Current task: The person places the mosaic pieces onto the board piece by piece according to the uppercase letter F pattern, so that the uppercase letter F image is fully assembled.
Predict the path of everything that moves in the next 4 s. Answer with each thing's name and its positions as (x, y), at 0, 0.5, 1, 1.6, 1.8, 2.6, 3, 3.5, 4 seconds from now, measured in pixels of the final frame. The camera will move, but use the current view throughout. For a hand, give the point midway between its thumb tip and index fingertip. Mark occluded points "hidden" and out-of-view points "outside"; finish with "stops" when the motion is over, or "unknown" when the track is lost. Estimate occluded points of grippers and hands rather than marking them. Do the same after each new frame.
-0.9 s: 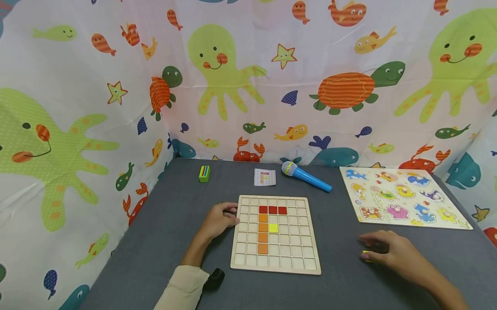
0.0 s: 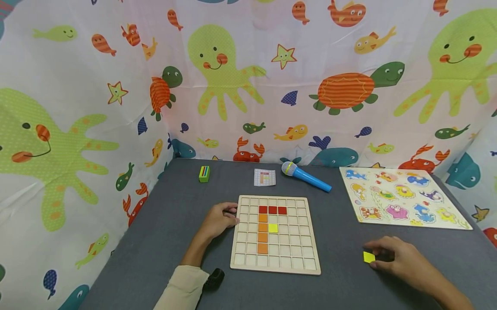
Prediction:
yellow square mosaic tile: (369, 257) (365, 255) (346, 248) (325, 242) (319, 239) (294, 230) (287, 228) (284, 228) (283, 228)
right hand: (366, 253) (361, 255) (344, 248) (323, 241) (317, 238) (293, 230) (287, 228) stops

